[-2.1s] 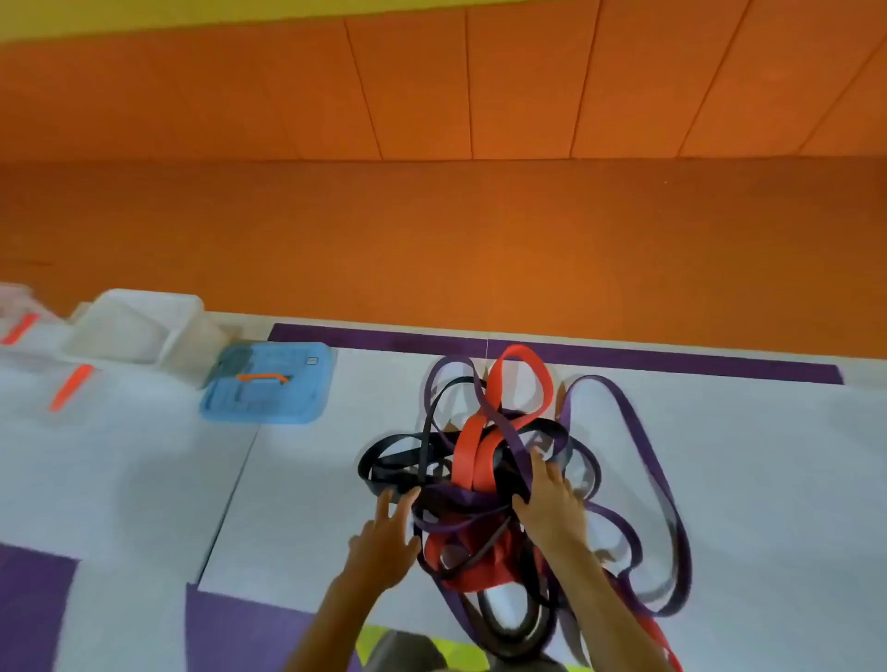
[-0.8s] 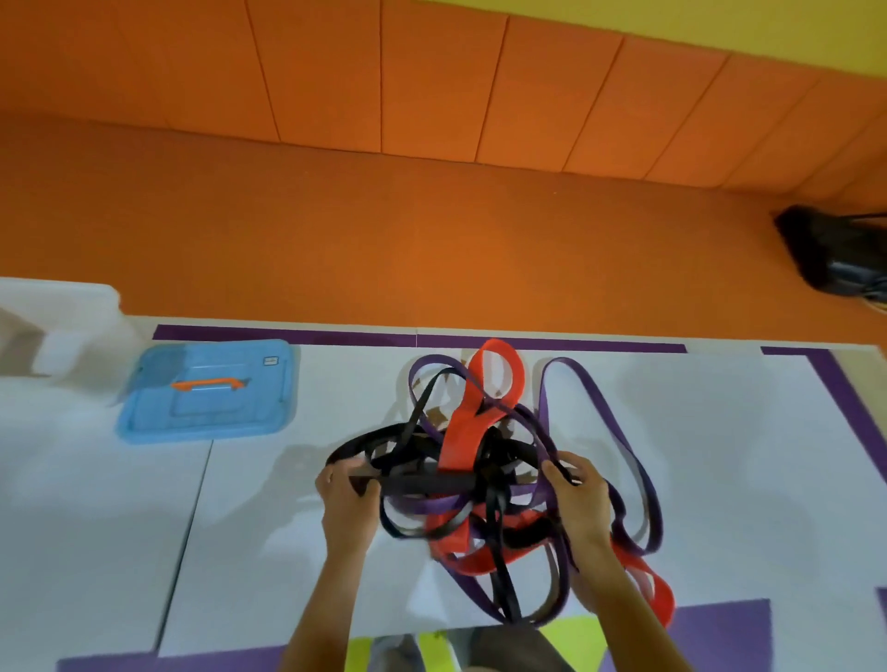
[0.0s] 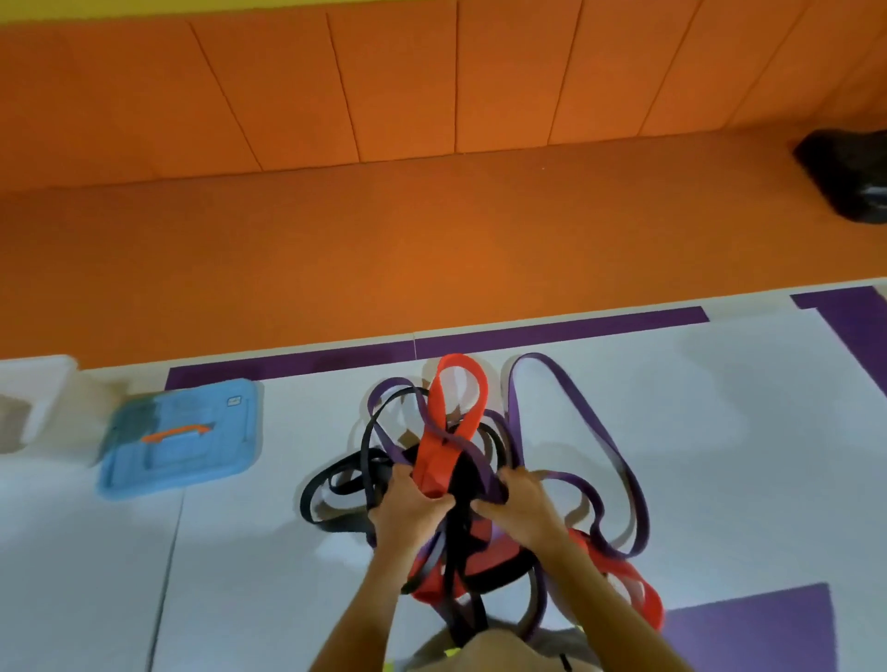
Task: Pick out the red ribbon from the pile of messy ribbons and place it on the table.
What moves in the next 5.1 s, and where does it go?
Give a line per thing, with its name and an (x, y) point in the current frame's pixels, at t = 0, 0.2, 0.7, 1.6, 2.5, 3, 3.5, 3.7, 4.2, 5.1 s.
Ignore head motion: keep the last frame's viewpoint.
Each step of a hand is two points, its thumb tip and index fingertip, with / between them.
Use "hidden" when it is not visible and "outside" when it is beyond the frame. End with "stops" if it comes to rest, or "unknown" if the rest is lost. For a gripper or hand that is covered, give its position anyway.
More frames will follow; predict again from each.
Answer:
red ribbon: (441, 460) (429, 475) (382, 465) (362, 430) (300, 463) (337, 465) (337, 474) (326, 476) (268, 486) (308, 472)
black ribbon: (462, 499) (454, 508) (429, 484) (432, 466) (399, 487) (404, 483) (406, 522) (450, 473) (431, 467) (413, 479)
purple ribbon: (534, 464) (528, 470) (517, 466) (492, 489) (453, 534) (377, 609) (377, 609) (432, 573) (460, 491) (427, 528)
left hand: (451, 497)/(422, 480) (443, 515)/(416, 498) (388, 491)/(377, 471) (391, 449)/(369, 416) (285, 454)/(259, 414) (304, 496)/(297, 448) (386, 485)/(382, 475) (358, 473)/(361, 467) (210, 444)/(220, 441) (220, 461)/(238, 464)
right hand: (472, 504)/(492, 501) (475, 451)/(475, 454) (516, 433)/(508, 440) (379, 498)/(394, 454) (391, 516)/(413, 452) (388, 475)/(403, 474) (370, 459)/(366, 462) (410, 493)/(402, 491) (424, 524)/(443, 515) (393, 501)/(393, 477)

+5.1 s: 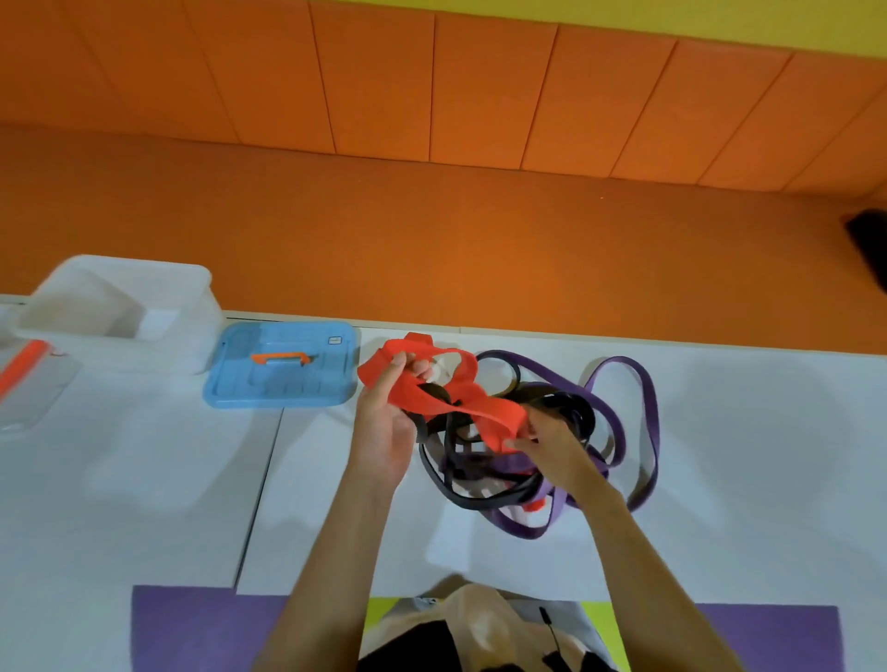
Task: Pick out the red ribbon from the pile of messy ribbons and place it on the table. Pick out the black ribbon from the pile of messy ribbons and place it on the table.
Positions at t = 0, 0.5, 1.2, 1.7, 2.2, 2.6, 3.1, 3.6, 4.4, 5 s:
red ribbon: (450, 395) (471, 381) (471, 381) (440, 418) (390, 443) (363, 444) (370, 438) (374, 450) stops
black ribbon: (485, 446) (488, 434) (488, 434) (488, 434) (488, 434) (488, 434) (488, 434) (488, 434) (513, 453) (532, 448)
purple ribbon: (582, 450) (576, 458) (545, 493) (545, 493) (545, 493) (545, 493) (545, 493) (574, 465) (764, 454) outside
left hand: (410, 356)/(422, 363) (396, 359)/(427, 362) (411, 382)/(421, 377) (480, 403)/(470, 405) (389, 451)/(381, 423) (337, 493)/(342, 470) (384, 485)/(381, 422) (497, 497)/(477, 458) (552, 484)/(545, 482) (564, 413)/(555, 409)
right hand: (507, 443)/(507, 422) (538, 419)/(545, 415) (533, 425)/(531, 405) (465, 461)/(467, 452) (510, 457)/(502, 451) (494, 523)/(495, 489) (548, 483)/(549, 455) (564, 499)/(594, 464) (660, 489)/(675, 489) (661, 471)/(668, 463)

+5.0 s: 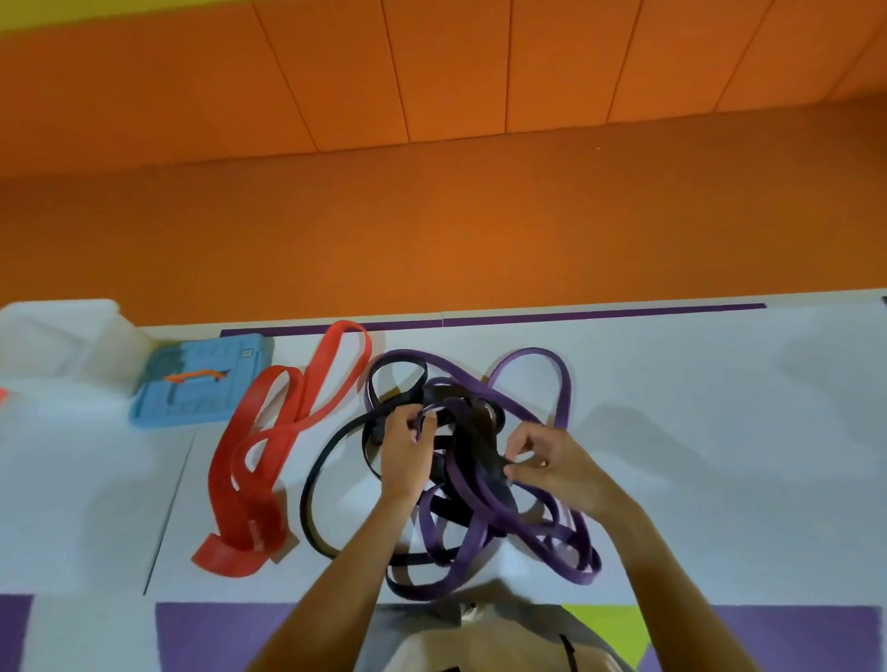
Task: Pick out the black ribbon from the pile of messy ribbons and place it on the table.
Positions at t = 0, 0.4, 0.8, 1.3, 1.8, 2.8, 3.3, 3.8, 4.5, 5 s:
black ribbon: (443, 443) (451, 446) (435, 445) (437, 436) (449, 440) (370, 430) (410, 409) (443, 402) (412, 417) (413, 408)
purple ribbon: (492, 485) (503, 499) (494, 519) (477, 496) (488, 485) (434, 510) (428, 539) (462, 533) (484, 524) (475, 514)
left hand: (430, 412)/(427, 408) (448, 461)/(427, 433) (452, 491)/(449, 484) (394, 420)/(387, 413) (388, 429)/(378, 429) (272, 399)/(254, 378) (388, 378)/(384, 361) (442, 432)/(443, 423) (365, 391)/(374, 386) (359, 361)/(369, 375)
right hand: (510, 471)/(512, 463) (535, 469)/(540, 465) (517, 478)/(526, 489) (532, 467)/(533, 464) (530, 482)/(523, 463) (473, 466)/(468, 437) (381, 433)/(390, 459) (431, 348)/(414, 371) (488, 453)/(461, 446) (479, 422)/(484, 404)

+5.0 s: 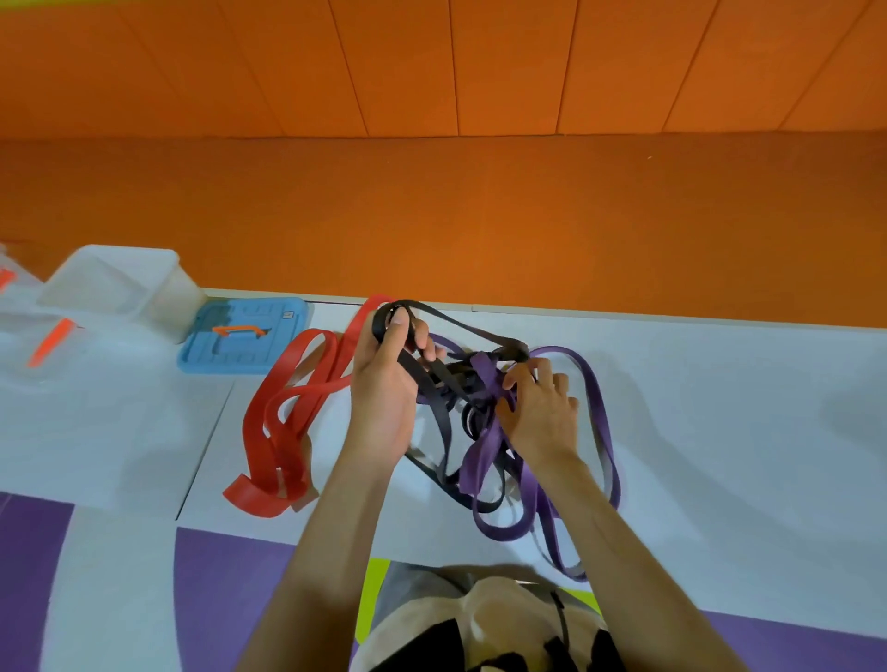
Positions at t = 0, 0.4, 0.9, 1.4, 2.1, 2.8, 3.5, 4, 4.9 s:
black ribbon: (441, 381) (427, 386) (454, 405) (421, 390) (413, 407) (404, 400) (460, 395) (446, 413) (450, 409)
purple ribbon: (506, 450) (521, 447) (524, 460) (528, 466) (514, 475) (519, 474) (518, 463) stops
left hand: (403, 317)/(412, 331) (367, 303)/(370, 327) (440, 352)/(456, 352) (359, 316)/(362, 294) (362, 320)/(357, 339) (305, 286)/(305, 308) (484, 407)/(474, 374) (459, 413)/(456, 393) (460, 432)/(454, 406)
right hand: (504, 399)/(510, 384) (528, 408)/(553, 402) (491, 402)/(481, 394) (498, 411)/(500, 411) (448, 436)/(429, 412) (484, 423)/(478, 418) (487, 398)/(481, 393) (477, 438)/(489, 395) (515, 395)/(517, 397)

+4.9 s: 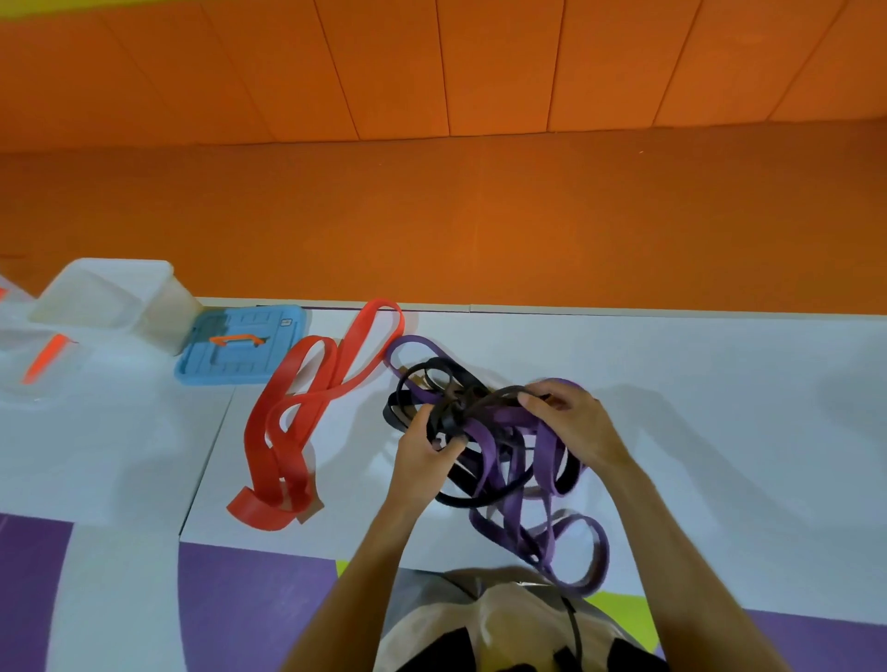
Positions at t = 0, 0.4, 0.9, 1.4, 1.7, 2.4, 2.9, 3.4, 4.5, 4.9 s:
black ribbon: (455, 413) (452, 416) (465, 415) (450, 427) (453, 431) (451, 422) (410, 430) (399, 421) (427, 416) (434, 428)
purple ribbon: (520, 464) (521, 473) (525, 463) (511, 472) (507, 473) (510, 491) (485, 467) (473, 455) (508, 461) (522, 466)
left hand: (465, 435)/(459, 409) (460, 432)/(448, 401) (455, 434)/(445, 405) (406, 423)/(404, 427) (413, 442)/(386, 418) (487, 467)/(476, 437) (357, 426)/(377, 435) (400, 447)/(357, 396) (469, 430)/(450, 410) (445, 449)/(443, 438)
right hand: (520, 396)/(522, 398) (500, 456)/(508, 405) (582, 355)/(557, 358) (590, 451)/(593, 429) (548, 448)/(553, 456) (472, 410)/(471, 390) (481, 466)/(494, 431) (489, 439)/(495, 437) (483, 410)/(470, 400) (546, 494)/(577, 481)

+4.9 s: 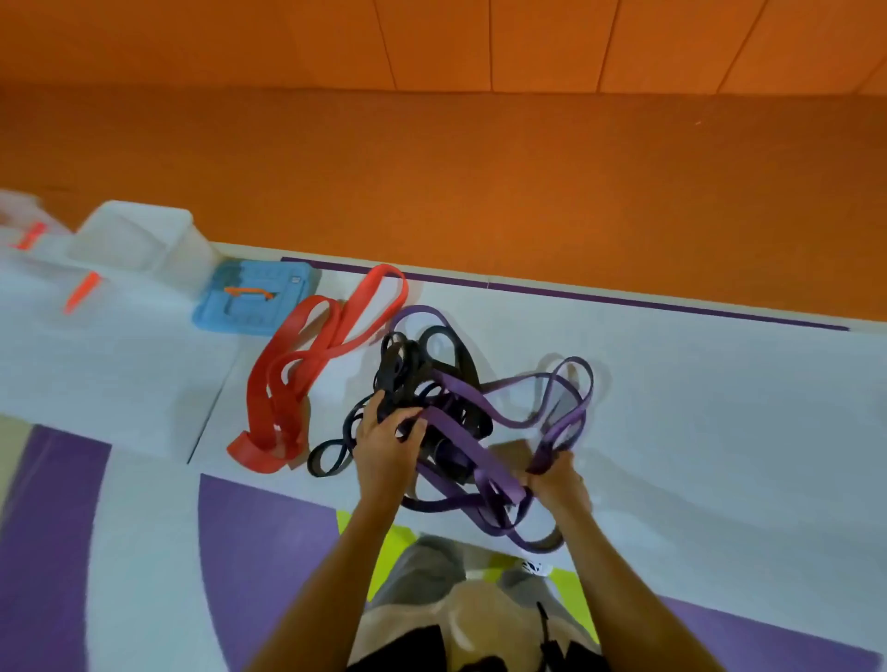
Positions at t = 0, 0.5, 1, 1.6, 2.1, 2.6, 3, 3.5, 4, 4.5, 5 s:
black ribbon: (413, 399) (403, 400) (390, 387) (390, 391) (402, 392) (393, 393) (394, 403) (390, 404) (418, 406) (409, 412) (404, 412)
purple ribbon: (499, 443) (496, 433) (500, 389) (492, 403) (501, 402) (483, 403) (468, 428) (445, 407) (474, 407) (489, 407) (484, 412)
left hand: (421, 420)/(421, 409) (410, 417)/(415, 403) (407, 378)/(408, 378) (460, 433)/(454, 386) (409, 426)/(421, 393) (408, 426)/(396, 417) (370, 381)/(366, 384) (342, 388)/(347, 369) (444, 416)/(433, 389) (415, 414)/(418, 425) (364, 383)/(358, 372)
right hand: (517, 473)/(550, 464) (548, 445)/(583, 430) (619, 359)/(652, 347) (590, 364)/(615, 366) (548, 408)/(545, 401) (442, 469)/(451, 431) (448, 459)/(463, 461) (475, 400)/(479, 396) (500, 401)/(488, 407) (532, 405)/(530, 398) (436, 463)/(443, 444)

